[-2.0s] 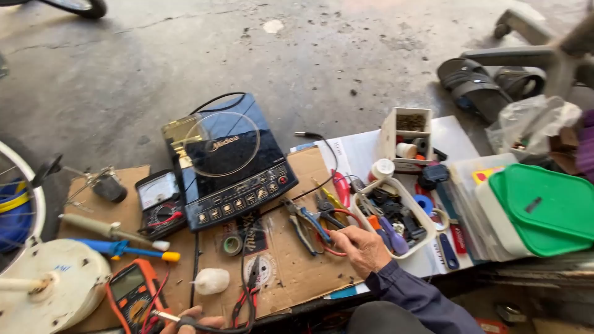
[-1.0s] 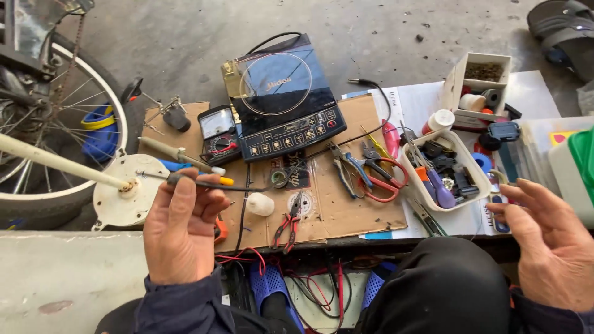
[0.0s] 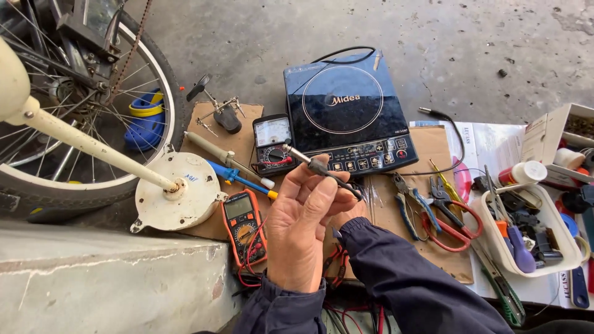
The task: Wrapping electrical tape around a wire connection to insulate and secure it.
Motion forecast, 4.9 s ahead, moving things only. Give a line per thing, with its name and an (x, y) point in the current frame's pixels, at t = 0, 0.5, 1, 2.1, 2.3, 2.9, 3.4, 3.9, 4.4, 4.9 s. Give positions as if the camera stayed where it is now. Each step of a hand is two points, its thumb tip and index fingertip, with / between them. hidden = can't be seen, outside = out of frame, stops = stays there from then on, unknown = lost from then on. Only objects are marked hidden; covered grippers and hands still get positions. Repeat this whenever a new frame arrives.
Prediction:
black electrical tape roll with green core: (370, 236) (407, 274) (396, 330) outside outside outside outside outside outside outside
black audio cable with metal jack plugs: (345, 186) (344, 251) (348, 284) (354, 285) (352, 282) (361, 293) (371, 278) (371, 277) (370, 273) (368, 273)
left hand: (326, 189)/(323, 162) (353, 274)/(354, 254) (357, 319)/(366, 300) (374, 333)/(373, 325) (363, 333)/(374, 324) outside outside outside outside outside
right hand: (341, 212)/(338, 202) (413, 286)/(406, 245) outside/(397, 324) outside/(385, 325) outside/(383, 330) outside outside outside outside outside

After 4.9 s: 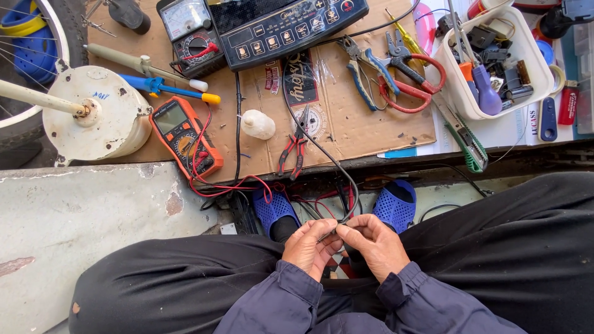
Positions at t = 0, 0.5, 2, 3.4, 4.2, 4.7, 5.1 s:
black electrical tape roll with green core: (357, 247) (356, 247) hidden (302, 214) (325, 238) (332, 237) (343, 231)
black audio cable with metal jack plugs: (333, 161) (332, 160) (306, 150) (293, 152) (305, 160) (312, 157) (316, 156)
left hand: (328, 225)/(329, 224) (324, 224)/(327, 221) (315, 239)/(316, 234) (307, 234)/(287, 220) (300, 230)/(300, 217) (309, 229)/(305, 218) (320, 230)/(324, 222)
right hand: (345, 232)/(347, 227) (350, 232)/(346, 225) (286, 208)/(296, 197) (303, 213)/(295, 198) (328, 247)/(318, 223) (329, 225)/(328, 237) (334, 233)/(334, 226)

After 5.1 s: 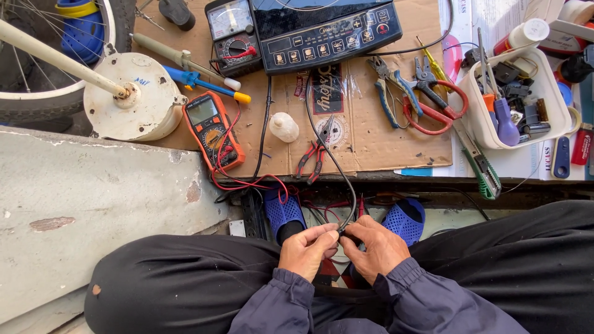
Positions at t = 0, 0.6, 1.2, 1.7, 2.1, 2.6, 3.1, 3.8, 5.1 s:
black electrical tape roll with green core: (354, 240) (352, 222) (340, 210) (334, 205) (330, 204) (337, 217) (348, 216) (346, 222) (356, 217)
left hand: (331, 236)/(335, 229) (338, 235)/(337, 226) (331, 229)/(331, 222) (328, 227)/(331, 220) (329, 228)/(332, 223) (341, 237)/(347, 232) (339, 232)/(339, 225) (329, 224)/(329, 217) (341, 229)/(341, 222)
right hand: (345, 241)/(345, 234) (351, 235)/(350, 226) (348, 228)/(345, 221) (346, 223)/(341, 213) (345, 221)/(340, 209) (354, 225)/(352, 188) (356, 191)/(361, 207) (355, 226)/(363, 235) (353, 223)/(362, 227)

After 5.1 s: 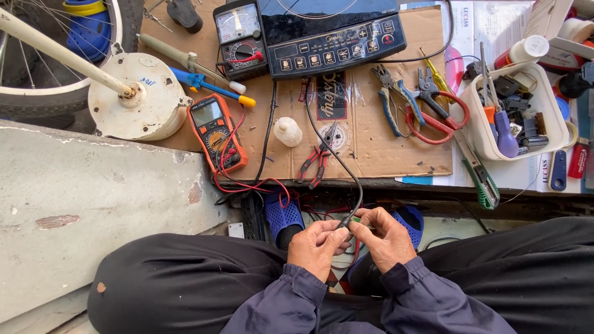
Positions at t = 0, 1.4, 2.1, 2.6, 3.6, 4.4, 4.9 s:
black electrical tape roll with green core: (357, 223) (336, 214) (330, 215) (326, 216) (361, 231) (341, 221) (330, 215)
black audio cable with metal jack plugs: (342, 164) (339, 164) (328, 158) (325, 157) (330, 165) (337, 162) (342, 163)
left hand: (343, 235)/(342, 228) (331, 229)/(335, 232) (349, 245)/(346, 241) (352, 247)/(345, 244) (338, 229)/(335, 227) (341, 228)/(345, 228) (338, 228)/(352, 230)
right hand: (354, 229)/(363, 233) (381, 210)/(368, 212) (312, 219)/(321, 203) (330, 217)/(318, 200) (356, 222)/(369, 243) (357, 217)/(349, 219) (358, 223)/(337, 206)

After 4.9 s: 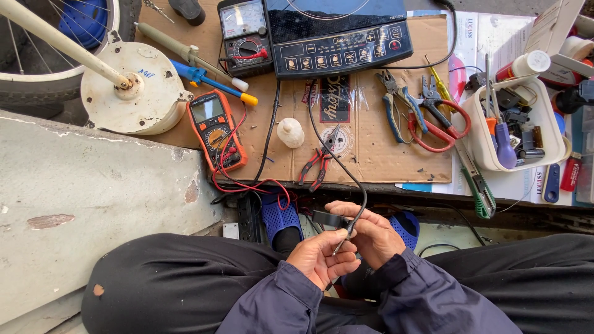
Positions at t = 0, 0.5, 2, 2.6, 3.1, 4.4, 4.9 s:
black electrical tape roll with green core: (328, 220) (331, 206) (366, 227) (335, 209) (337, 201) (384, 226) (403, 234)
black audio cable with metal jack plugs: (343, 167) (333, 167) (337, 166) (341, 163) (338, 164) (354, 174) (352, 177)
left hand: (335, 233)/(350, 236) (337, 234)/(337, 224) (335, 232)/(338, 228) (335, 229)/(349, 231) (339, 231)/(341, 221) (366, 238)/(364, 227) (378, 232)/(374, 228)
right hand: (356, 229)/(336, 211) (382, 188)/(372, 183) (353, 227)/(358, 234) (349, 220)/(343, 212) (368, 179)/(369, 183) (380, 240)/(378, 228) (396, 237)/(396, 234)

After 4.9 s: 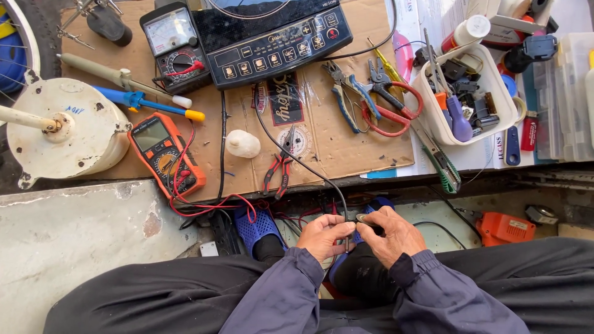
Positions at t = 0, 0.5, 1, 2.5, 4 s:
black electrical tape roll with green core: (369, 224) (365, 219) (353, 218) (376, 226) (332, 263)
black audio cable with metal jack plugs: (314, 173) (303, 179) (297, 180) (296, 166) (314, 192)
left hand: (347, 225)/(344, 221) (344, 222)/(341, 223) (339, 224)/(332, 224) (342, 224)/(360, 179) (313, 271)/(313, 259)
right hand: (363, 228)/(364, 224) (359, 222)/(362, 222) (345, 221)/(354, 227) (385, 240)/(377, 203) (329, 278)/(331, 275)

